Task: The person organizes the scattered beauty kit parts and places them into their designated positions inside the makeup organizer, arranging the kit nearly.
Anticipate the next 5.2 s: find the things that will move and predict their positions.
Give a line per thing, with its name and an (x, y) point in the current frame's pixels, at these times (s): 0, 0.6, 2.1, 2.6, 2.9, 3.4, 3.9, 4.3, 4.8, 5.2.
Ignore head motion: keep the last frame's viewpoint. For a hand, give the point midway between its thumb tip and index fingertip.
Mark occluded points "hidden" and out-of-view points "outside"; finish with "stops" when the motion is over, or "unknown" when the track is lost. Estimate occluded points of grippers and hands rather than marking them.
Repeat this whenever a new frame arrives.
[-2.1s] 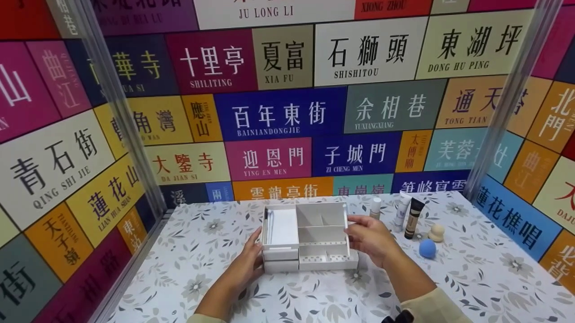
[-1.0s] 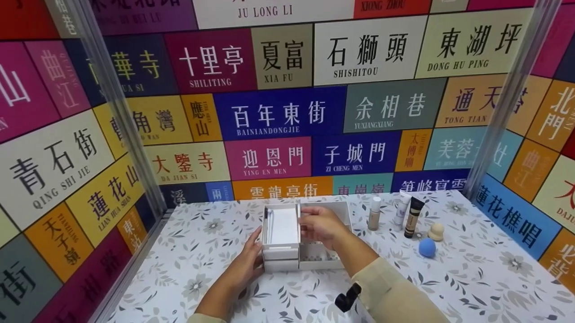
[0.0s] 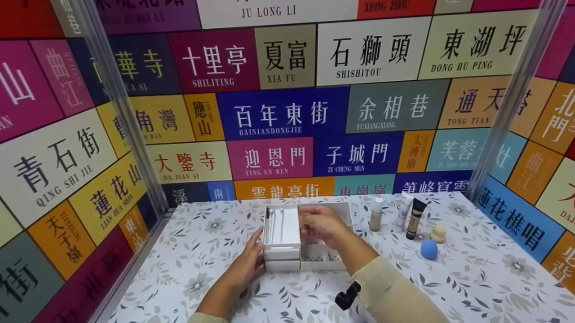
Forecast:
blue makeup sponge: (429, 249) (429, 249) (429, 249) (429, 249) (429, 249) (428, 248) (426, 247) (415, 243) (388, 238) (367, 236)
right hand: (305, 210) (339, 210) (418, 223) (439, 224) (443, 230) (436, 238) (430, 239) (421, 234) (394, 230) (374, 227)

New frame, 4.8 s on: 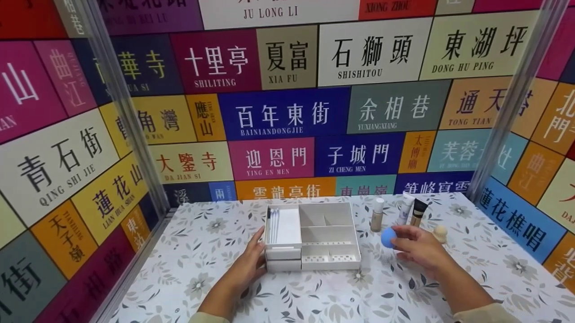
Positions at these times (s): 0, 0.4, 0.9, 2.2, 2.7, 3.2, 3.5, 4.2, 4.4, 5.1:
blue makeup sponge: (389, 238) (368, 236) (344, 237) (315, 256) stops
right hand: (395, 230) (375, 227) (351, 229) (332, 241) (333, 240) (339, 233) (352, 230) (391, 227) (400, 226) (438, 229)

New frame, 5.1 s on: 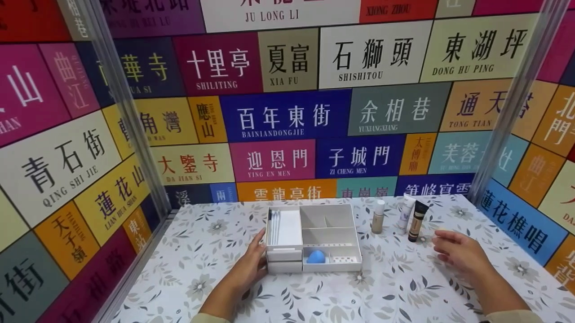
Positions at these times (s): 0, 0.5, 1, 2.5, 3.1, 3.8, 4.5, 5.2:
beige makeup sponge: (440, 236) (440, 236) (440, 236) (411, 239) (381, 238) (358, 241) (345, 257) (345, 257)
right hand: (439, 231) (454, 232) (450, 230) (418, 232) (387, 232) (363, 236) (361, 242) (369, 236)

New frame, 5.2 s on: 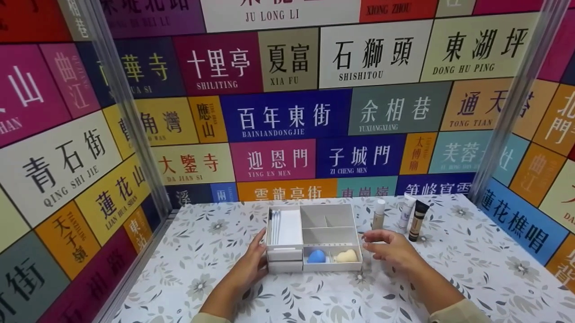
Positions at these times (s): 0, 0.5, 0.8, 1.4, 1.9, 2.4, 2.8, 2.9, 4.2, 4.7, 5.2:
black and gold cosmetic tube: (418, 222) (418, 222) (418, 222) (418, 222) (418, 222) (417, 221) (418, 222) (416, 223) (349, 204) (323, 201) (308, 212)
right hand: (369, 235) (388, 232) (404, 230) (421, 223) (433, 212) (428, 206) (426, 206) (425, 206) (358, 188) (331, 187) (315, 205)

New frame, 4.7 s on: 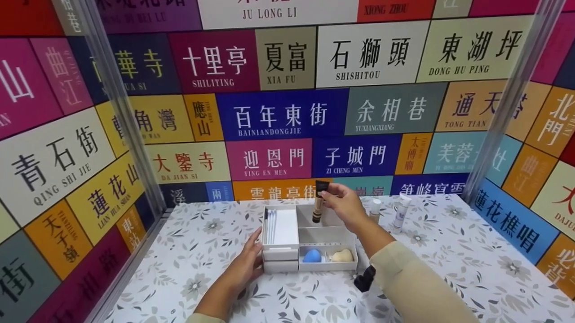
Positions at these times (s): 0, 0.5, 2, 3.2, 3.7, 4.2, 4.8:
black and gold cosmetic tube: (319, 201) (305, 212) stops
right hand: (328, 186) (311, 204) (357, 205) (410, 196) stops

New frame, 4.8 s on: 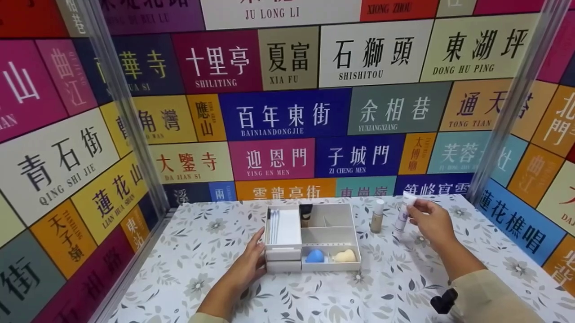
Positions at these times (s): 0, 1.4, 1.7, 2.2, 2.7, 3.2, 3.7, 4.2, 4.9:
white cosmetic tube: (403, 214) (351, 199) (336, 200) (322, 205) (317, 215) stops
right hand: (414, 198) (363, 184) (347, 185) (331, 193) (326, 204) (326, 203) (342, 201) (367, 202) (385, 207)

